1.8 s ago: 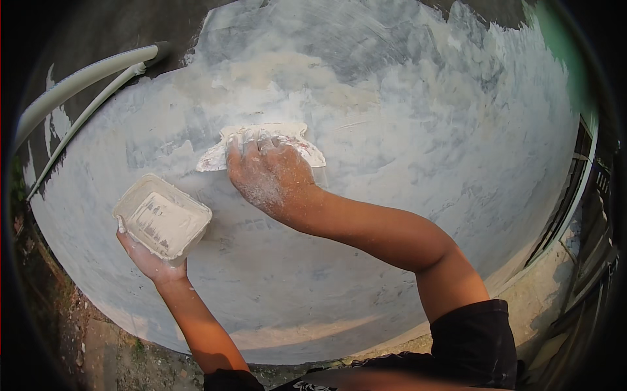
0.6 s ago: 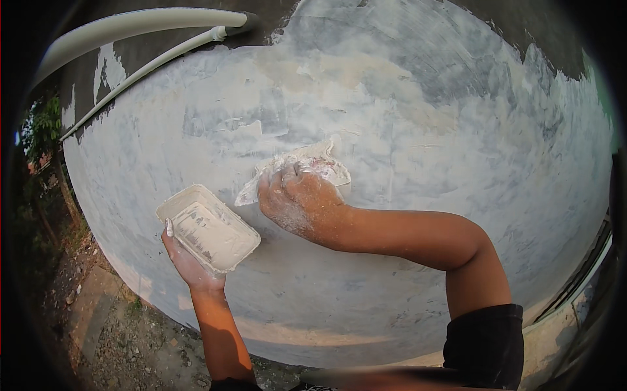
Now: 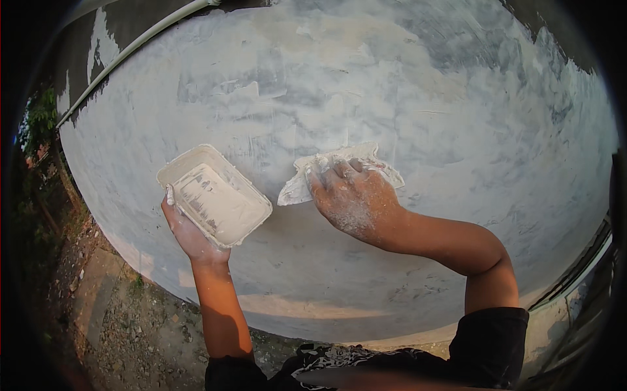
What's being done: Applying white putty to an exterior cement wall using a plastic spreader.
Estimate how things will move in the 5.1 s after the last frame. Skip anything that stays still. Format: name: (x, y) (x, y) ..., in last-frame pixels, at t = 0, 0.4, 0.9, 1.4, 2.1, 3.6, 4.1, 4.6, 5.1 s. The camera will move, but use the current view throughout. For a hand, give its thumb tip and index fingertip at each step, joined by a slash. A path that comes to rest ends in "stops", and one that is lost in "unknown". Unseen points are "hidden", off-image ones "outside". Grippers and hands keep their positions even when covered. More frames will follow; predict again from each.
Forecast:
clear plastic putty container: (215, 195) (250, 214) (257, 228) (259, 233) (271, 248) (298, 245) (282, 236) (280, 207) (349, 141)
putty-covered plastic spreader: (340, 173) (348, 181) (346, 209) (329, 248) (346, 222) (350, 228) (347, 250) (344, 225) (463, 115)
left hand: (169, 192)/(190, 168) (201, 211)/(222, 187) (215, 222)/(233, 203) (224, 226)/(241, 209) (249, 243)/(251, 221) (264, 223)/(289, 209) (245, 224)/(268, 205) (241, 192)/(266, 174) (283, 101)/(329, 91)
right hand: (337, 188)/(322, 168) (347, 184)/(345, 172) (349, 218)/(356, 201) (327, 256)/(322, 251) (352, 224)/(353, 208) (329, 234)/(322, 227) (334, 239)/(326, 221) (345, 200)/(329, 197) (486, 108)/(475, 82)

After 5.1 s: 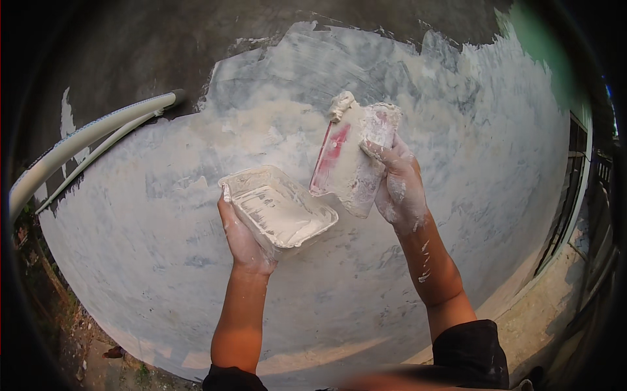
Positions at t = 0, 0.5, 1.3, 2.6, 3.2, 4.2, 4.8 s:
clear plastic putty container: (277, 207) (291, 119) (344, 97) (321, 104) (296, 99) (233, 112) (219, 117)
putty-covered plastic spreader: (355, 156) (428, 33) (413, 7) (441, 19) (385, 54) outside (293, 21)
left hand: (223, 190)/(254, 173) (228, 89)/(272, 75) (275, 61)/(317, 47) (260, 72)/(298, 58) (238, 79)/(272, 58) (168, 104)/(197, 76) (159, 112)/(185, 83)
right hand: (369, 143)/(360, 124) (420, 39)/(418, 27) (417, 16)/(414, 11) (442, 31)/(439, 25) (393, 63)/(387, 57) (392, 10)/(391, 10) (312, 37)/(314, 35)

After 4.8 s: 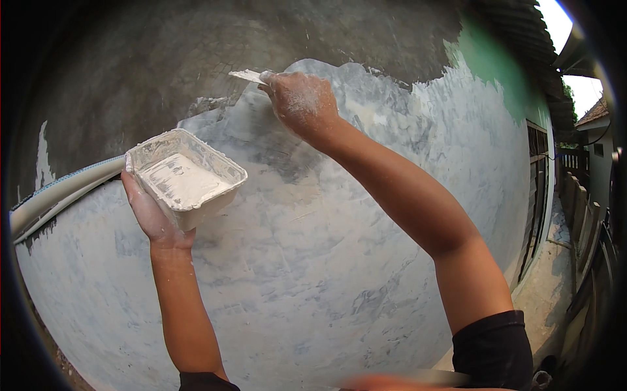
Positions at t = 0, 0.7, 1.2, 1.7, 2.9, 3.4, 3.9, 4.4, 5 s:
clear plastic putty container: (186, 176) (175, 196) (175, 203) (192, 221) (180, 224) (152, 230) (152, 241) (148, 247) (162, 245)
putty-covered plastic spreader: (255, 78) (270, 52) (225, 100) (243, 93) (228, 67) (231, 76) (199, 113) (243, 58) (230, 88)
left hand: (130, 166)/(155, 140) (123, 179)/(157, 149) (125, 192)/(152, 166) (132, 215)/(159, 182) (126, 217)/(153, 190) (101, 226)/(127, 195) (101, 233)/(126, 207) (95, 238)/(122, 212) (110, 236)/(135, 213)
right hand: (272, 94)/(274, 92) (293, 71)/(289, 67) (226, 115)/(227, 114) (232, 113)/(234, 109) (222, 85)/(221, 84) (251, 89)/(251, 88) (201, 129)/(201, 129) (265, 74)/(264, 75) (248, 112)/(243, 105)

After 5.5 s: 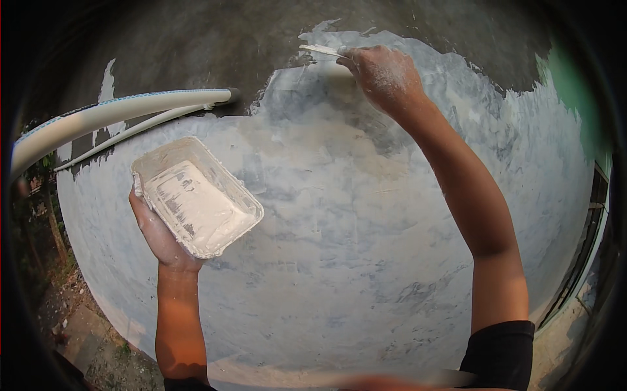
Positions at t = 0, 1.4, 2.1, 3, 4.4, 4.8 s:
clear plastic putty container: (197, 196) (215, 212) (394, 284) (422, 308) (415, 310) (420, 321)
putty-covered plastic spreader: (328, 52) (357, 120) (472, 261) (477, 330) (457, 352) (445, 353)
left hand: (135, 186)/(169, 158) (162, 196)/(194, 176) (353, 264)/(383, 255) (403, 287)/(421, 284) (399, 297)/(413, 290) (411, 323)/(413, 296)
right hand: (355, 68)/(349, 67) (376, 133)/(375, 129) (480, 258)/(474, 255) (474, 336)/(481, 329) (466, 351)/(467, 344) (449, 353)/(451, 348)

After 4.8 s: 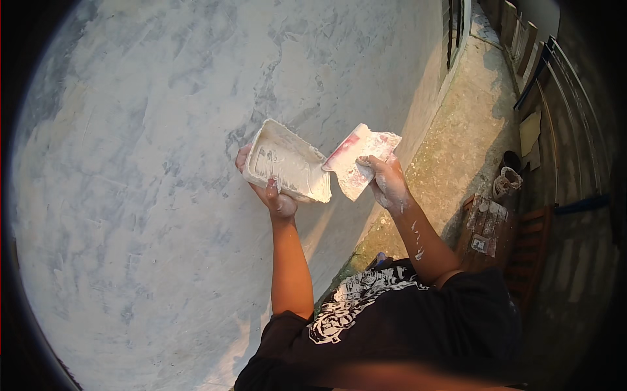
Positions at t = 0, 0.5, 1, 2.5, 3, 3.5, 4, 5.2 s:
clear plastic putty container: (286, 162) (290, 168) (300, 175) (41, 100) hidden hidden hidden hidden
putty-covered plastic spreader: (360, 159) (349, 166) (350, 169) hidden hidden hidden hidden hidden
left hand: (274, 178)/(255, 145) (291, 185)/(259, 146) (314, 192)/(281, 154) unknown
right hand: (364, 158)/(361, 150) (348, 165)/(349, 155) (348, 167)/(350, 155) unknown

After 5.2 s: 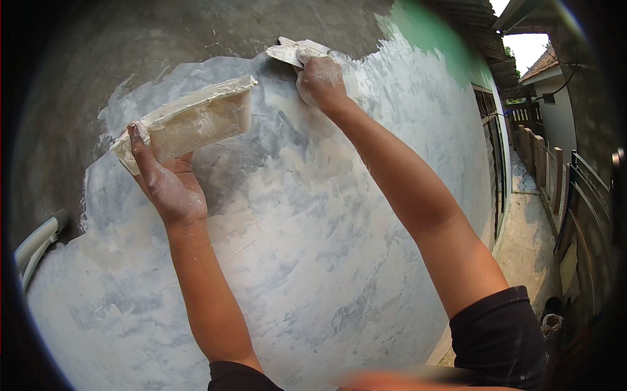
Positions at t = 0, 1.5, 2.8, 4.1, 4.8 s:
clear plastic putty container: (186, 121) (186, 129) (92, 157) (63, 134) (53, 157)
putty-covered plastic spreader: (297, 54) (301, 39) (261, 15) (158, 46) (172, 77)
left hand: (130, 134)/(141, 120) (136, 140)/(126, 134) (45, 173)/(41, 166) unknown
right hand: (302, 70)/(299, 62) (312, 57)/(314, 57) (264, 35)/(258, 33) (185, 62)/(185, 59) (204, 96)/(208, 95)

